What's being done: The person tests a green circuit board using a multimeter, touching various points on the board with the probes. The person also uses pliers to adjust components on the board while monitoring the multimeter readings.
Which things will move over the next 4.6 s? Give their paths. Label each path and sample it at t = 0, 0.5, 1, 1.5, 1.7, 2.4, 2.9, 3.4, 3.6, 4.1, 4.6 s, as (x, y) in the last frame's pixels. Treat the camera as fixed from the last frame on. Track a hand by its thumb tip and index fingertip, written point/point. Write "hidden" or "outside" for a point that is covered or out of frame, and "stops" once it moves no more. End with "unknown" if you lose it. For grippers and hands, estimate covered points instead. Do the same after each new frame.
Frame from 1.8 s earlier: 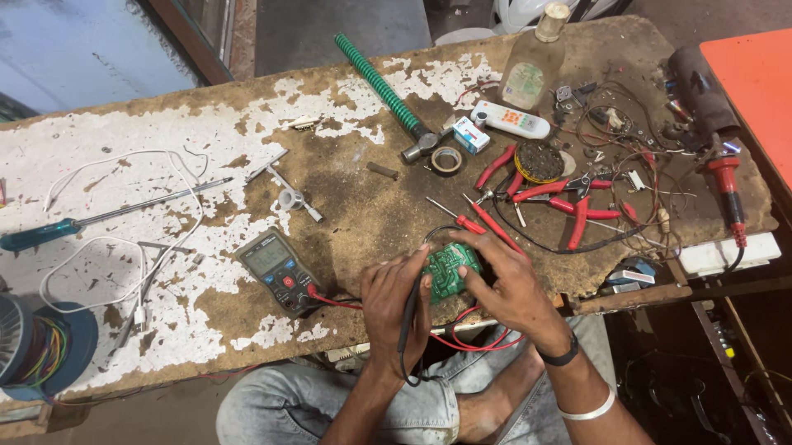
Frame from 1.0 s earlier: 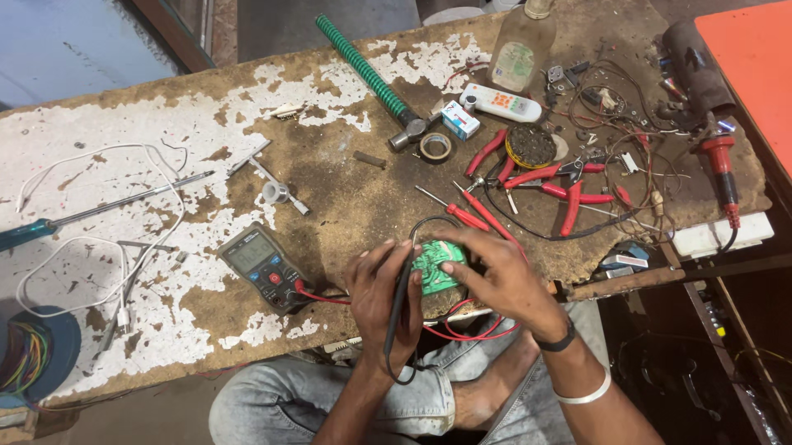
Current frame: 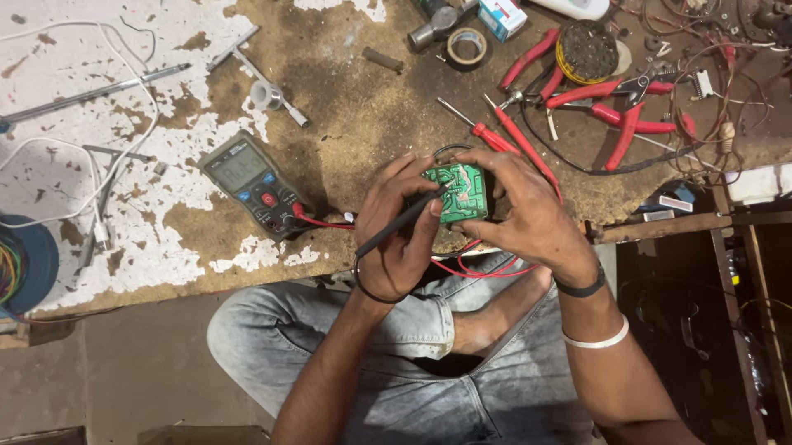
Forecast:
red-handled cutting pliers: (618, 105) (618, 105) (618, 105) (618, 105) (618, 105) (618, 105) (618, 105) (618, 105) (625, 94) (713, 109) (625, 184)
left hand: (438, 203)/(429, 182) (448, 206)/(442, 190) (452, 204)/(446, 190) (450, 202)/(444, 187) (450, 205)/(442, 190) (442, 213)/(436, 199) (442, 211)/(436, 197) (441, 207)/(439, 194) (445, 208)/(442, 196) (431, 195)/(427, 177) (432, 198)/(426, 184)
right hand: (462, 228)/(463, 155) (467, 223)/(462, 150) (475, 225)/(469, 151) (472, 224)/(471, 142) (466, 229)/(473, 134) (456, 234)/(463, 132) (462, 236)/(470, 145) (557, 160)/(591, 105) (610, 123)/(663, 86) (723, 120)/(729, 106) (582, 195)/(634, 198)

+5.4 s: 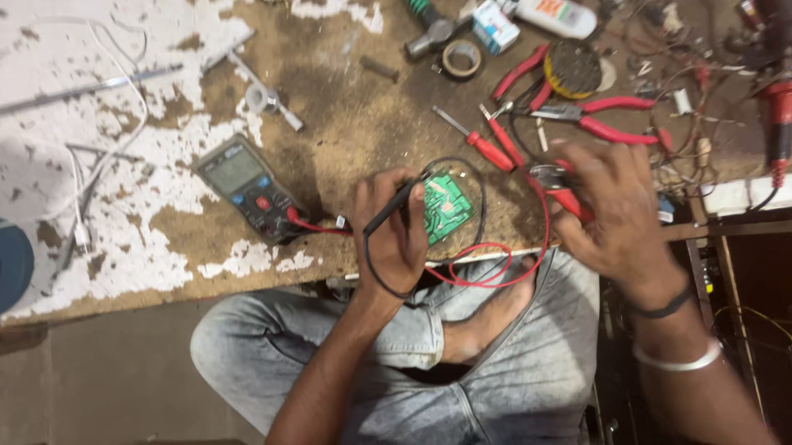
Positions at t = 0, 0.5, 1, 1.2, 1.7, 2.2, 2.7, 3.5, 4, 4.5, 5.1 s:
black multimeter probe: (394, 204) (404, 191) (404, 192) (405, 194) (403, 193) (400, 194) (407, 197) (407, 206) (405, 208) (403, 219) (408, 197)
red-handled cutting pliers: (563, 189) (515, 191) (506, 184) (504, 184) (498, 185) (496, 190) (528, 164) (491, 201) (493, 203) (499, 192) (500, 184)
right hand: (563, 211)/(567, 148) (511, 213)/(494, 164) (510, 208)/(483, 163) (511, 205)/(481, 163) (512, 203)/(488, 168) (510, 210)/(490, 171) (505, 170)/(512, 148) (469, 209)/(463, 179) (469, 210)/(462, 182) (475, 196)/(471, 162) (496, 185)/(488, 153)

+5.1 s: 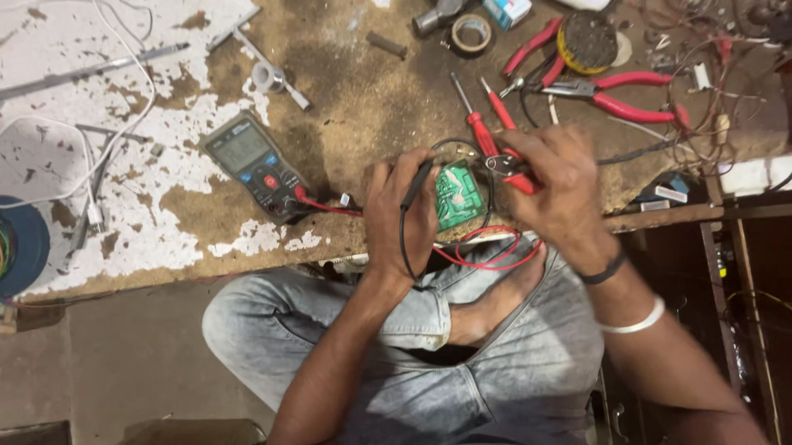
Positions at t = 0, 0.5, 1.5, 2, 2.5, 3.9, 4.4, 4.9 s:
black multimeter probe: (417, 183) (418, 182) (418, 184) (418, 179) (417, 182) (422, 184) (425, 188) (424, 199)
red-handled cutting pliers: (515, 172) (524, 172) (506, 176) (507, 175) (511, 176) (507, 167) (532, 148) (497, 182)
right hand: (509, 170)/(503, 136) (526, 178)/(512, 135) (506, 189)/(494, 139) (513, 193)/(505, 149) (517, 190)/(502, 150) (520, 177)/(501, 140) (500, 149)/(501, 117) (478, 181)/(478, 158)

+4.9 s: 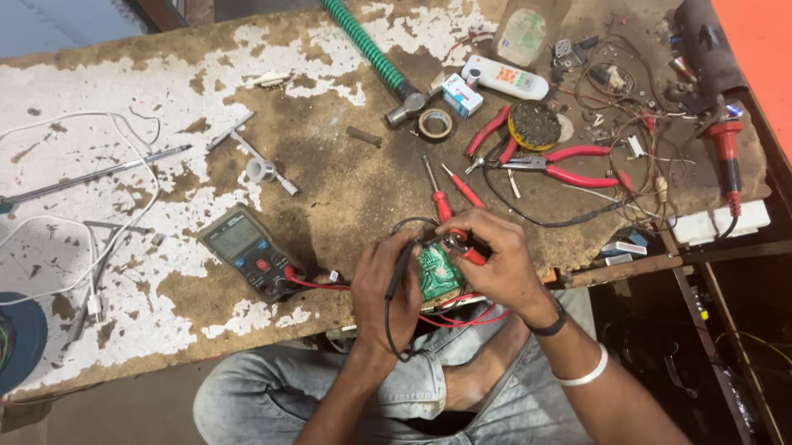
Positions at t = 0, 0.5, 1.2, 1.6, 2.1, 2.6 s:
black multimeter probe: (400, 268) (397, 263) (402, 252) stops
red-handled cutting pliers: (464, 247) (463, 251) (531, 219) (495, 231) (482, 235) (478, 234)
right hand: (448, 247)/(445, 228) (448, 249)/(448, 231) (511, 224)/(529, 192) (502, 247)/(493, 218) (493, 248)/(483, 220) (498, 246)/(479, 222)

